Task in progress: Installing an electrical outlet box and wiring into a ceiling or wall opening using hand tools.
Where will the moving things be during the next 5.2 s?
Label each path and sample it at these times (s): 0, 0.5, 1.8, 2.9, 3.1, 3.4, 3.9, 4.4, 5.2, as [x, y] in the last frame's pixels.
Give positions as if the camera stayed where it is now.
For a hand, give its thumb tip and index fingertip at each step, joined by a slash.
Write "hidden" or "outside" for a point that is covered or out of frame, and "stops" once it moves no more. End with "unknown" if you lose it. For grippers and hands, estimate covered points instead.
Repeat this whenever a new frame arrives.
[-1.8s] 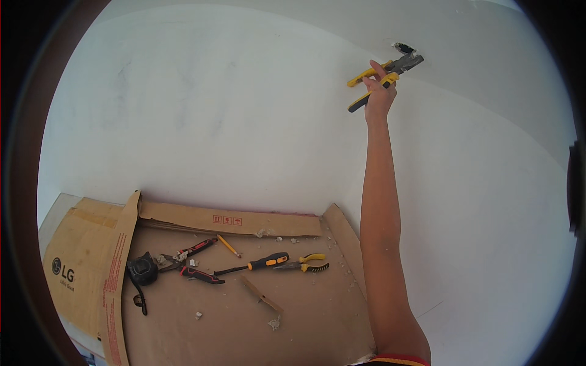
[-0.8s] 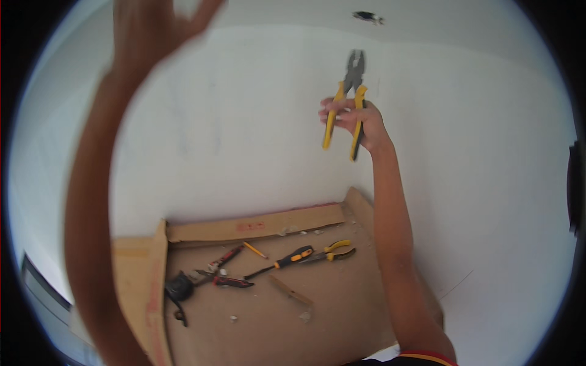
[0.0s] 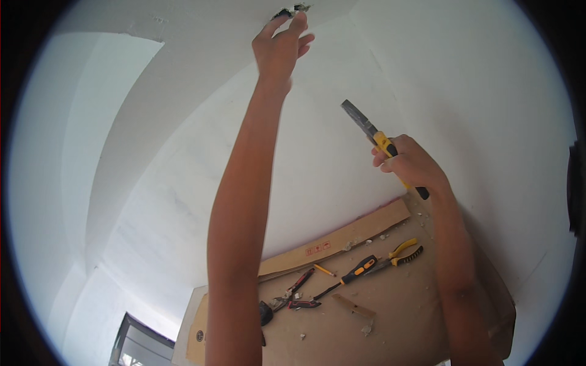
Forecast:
large yellow-handled combination pliers: [374, 133] [378, 127] [346, 148] [320, 194] [317, 197] [321, 197] [348, 143] [337, 38] [306, 24]
left hand: [303, 14]/[297, 20] [290, 11]/[296, 12] [314, 171]/[315, 161] [282, 208]/[278, 202] [280, 210]/[277, 207] [283, 212]/[282, 207] [247, 218]/[252, 208] [256, 220]/[260, 210] [354, 45]/[369, 40]
right hand: [387, 165]/[384, 165] [392, 159]/[388, 159] [377, 150]/[364, 136] [357, 196]/[331, 181] [355, 200]/[329, 185] [358, 198]/[333, 183] [371, 159]/[351, 136] [366, 61]/[365, 63] [318, 21]/[333, 29]

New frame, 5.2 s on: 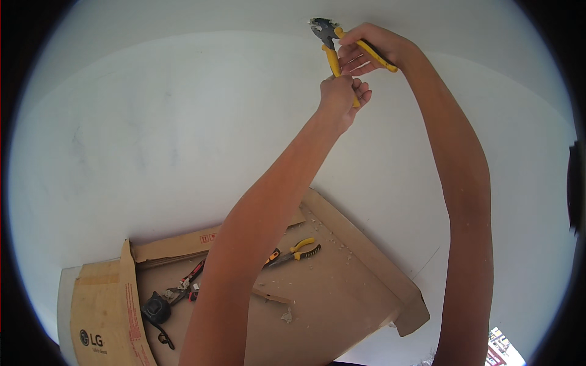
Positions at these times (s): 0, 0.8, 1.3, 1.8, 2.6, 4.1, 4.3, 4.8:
large yellow-handled combination pliers: [330, 38] [327, 35] [326, 46] [334, 34] [325, 45] [332, 33] [328, 35] [315, 49]
left hand: [347, 73]/[356, 75] [355, 33]/[349, 48] [350, 45]/[345, 62] [364, 33]/[353, 43] [353, 49]/[339, 64] [367, 29]/[354, 44] [363, 32]/[349, 46] [345, 60]/[328, 66]
right hand: [344, 44]/[344, 54] [356, 55]/[343, 70] [346, 79]/[334, 86] [363, 52]/[344, 69] [346, 82]/[323, 85] [369, 55]/[351, 76] [364, 53]/[348, 78] [326, 87]/[319, 96]

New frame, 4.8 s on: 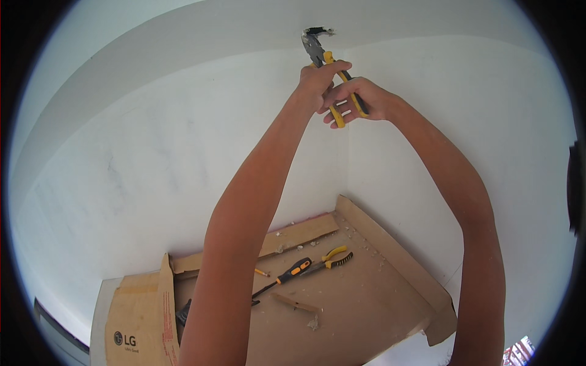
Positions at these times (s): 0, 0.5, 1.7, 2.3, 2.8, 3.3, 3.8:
large yellow-handled combination pliers: [319, 58] [349, 101] [338, 134] [313, 41] [316, 38] [315, 47] [319, 42]
left hand: [350, 63]/[337, 71] [332, 58]/[317, 69] [286, 214]/[281, 179] [258, 59]/[245, 60] [255, 58]/[237, 46] [282, 112]/[258, 74] [286, 102]/[265, 52]
right hand: [335, 93]/[331, 104] [345, 141]/[340, 140] [330, 180]/[317, 167] [296, 63]/[274, 45] [300, 45]/[288, 27] [298, 64]/[289, 60] [301, 51]/[293, 46]

